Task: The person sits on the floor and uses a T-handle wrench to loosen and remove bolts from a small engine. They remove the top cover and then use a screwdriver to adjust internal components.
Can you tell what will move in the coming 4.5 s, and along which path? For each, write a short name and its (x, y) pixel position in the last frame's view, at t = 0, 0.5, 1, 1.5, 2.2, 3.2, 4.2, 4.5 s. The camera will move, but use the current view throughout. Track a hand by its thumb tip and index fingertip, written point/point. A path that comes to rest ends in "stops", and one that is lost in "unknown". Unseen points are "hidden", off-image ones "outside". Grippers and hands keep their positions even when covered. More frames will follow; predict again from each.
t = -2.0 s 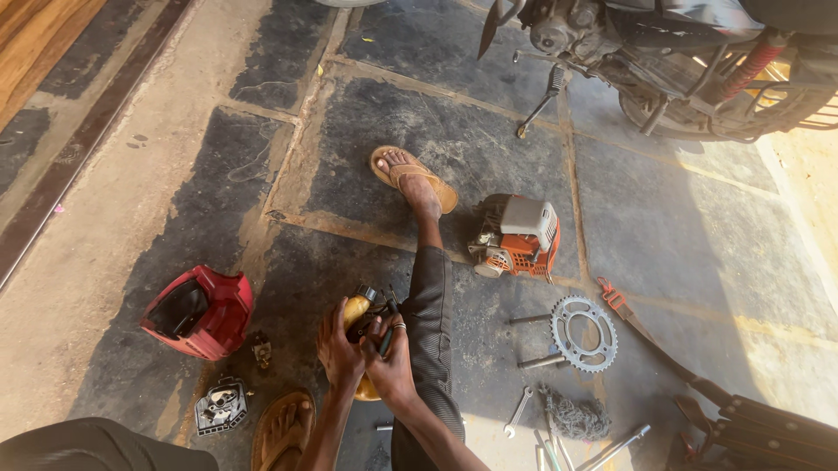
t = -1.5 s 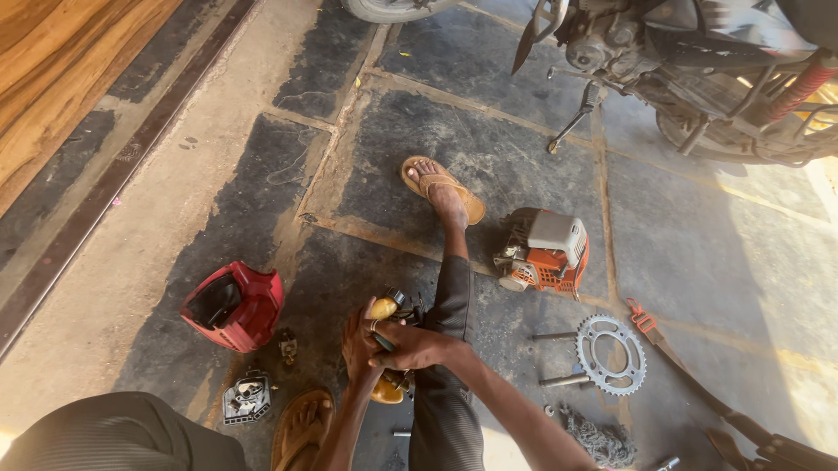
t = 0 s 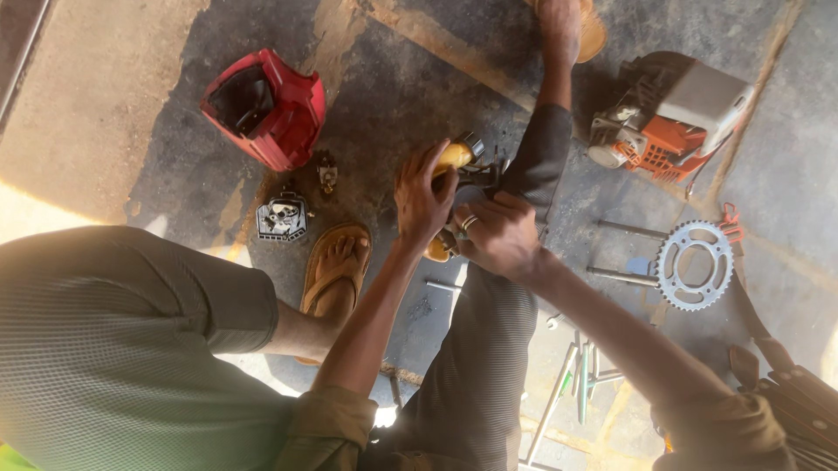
teal T-handle wrench: (461, 225) (456, 214) (489, 202) (467, 196) (474, 200) (481, 198) (471, 187) (472, 206)
small engine with yellow fuel tank: (458, 196) (460, 179) (452, 182) stops
left hand: (451, 167)/(445, 138) (457, 165)/(452, 125) (446, 163)/(439, 130) (446, 159)/(436, 125) (446, 158)/(437, 127) (442, 157)/(437, 128) (448, 154)/(441, 122) (447, 154)/(440, 121)
right hand: (466, 221)/(464, 216) (441, 230)/(459, 218) (452, 201)/(485, 171) (461, 212)/(448, 194) (480, 212)/(448, 206) (466, 217)/(483, 185) (499, 215)/(489, 192) (479, 221)/(462, 202)

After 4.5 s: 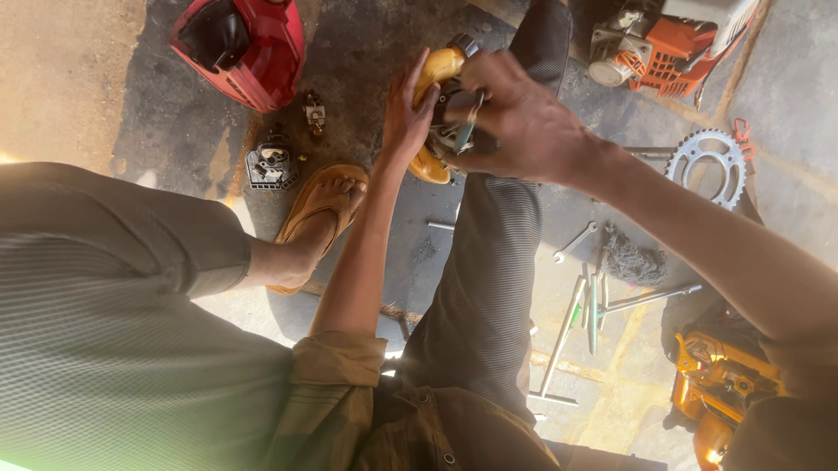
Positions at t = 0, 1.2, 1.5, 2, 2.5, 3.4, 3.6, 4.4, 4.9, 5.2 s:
teal T-handle wrench: (467, 123) (473, 94) (476, 84) (475, 89) (487, 94) (484, 90) (488, 106) (494, 107) (500, 110) (491, 95)
left hand: (438, 85)/(427, 48) (460, 106)/(466, 97) (456, 104)/(463, 92) (463, 107)/(468, 94) (471, 110)/(474, 98) (473, 109)/(475, 97) (474, 112)/(479, 101) (477, 114)/(481, 104) (469, 112)/(482, 100) (480, 115)/(480, 98)
right hand: (476, 141)/(457, 120) (490, 102)/(466, 109) (480, 95)/(489, 71) (484, 97)/(493, 62) (494, 88)/(502, 67) (496, 79)/(493, 64) (504, 97)/(490, 95) (502, 101)/(494, 98) (516, 102)/(511, 96) (528, 96)/(527, 66)

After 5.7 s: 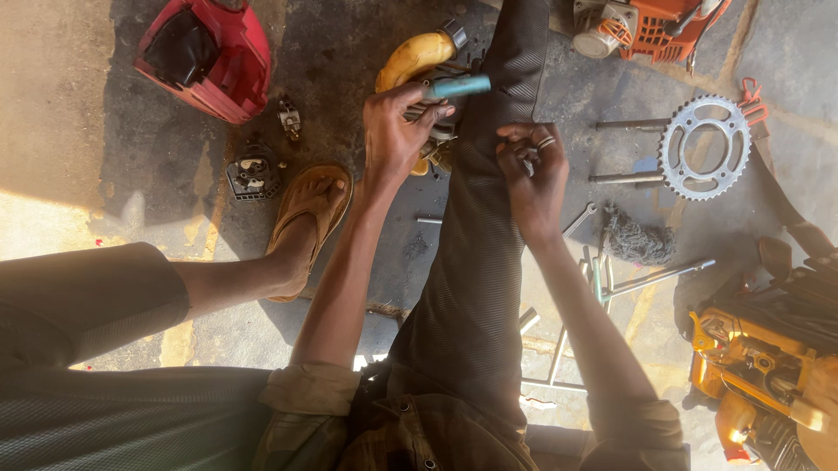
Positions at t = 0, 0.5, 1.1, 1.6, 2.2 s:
teal T-handle wrench: (456, 88) (451, 94) (449, 98) (453, 112) (643, 236)
left hand: (439, 106)/(442, 97) (431, 116)/(446, 103) (452, 118)/(448, 105) (454, 152)/(436, 72) (442, 158)/(415, 97)
right hand: (504, 151)/(501, 136) (502, 165)/(496, 149) (471, 158)/(491, 129) (440, 113)/(445, 63) (601, 213)/(652, 188)

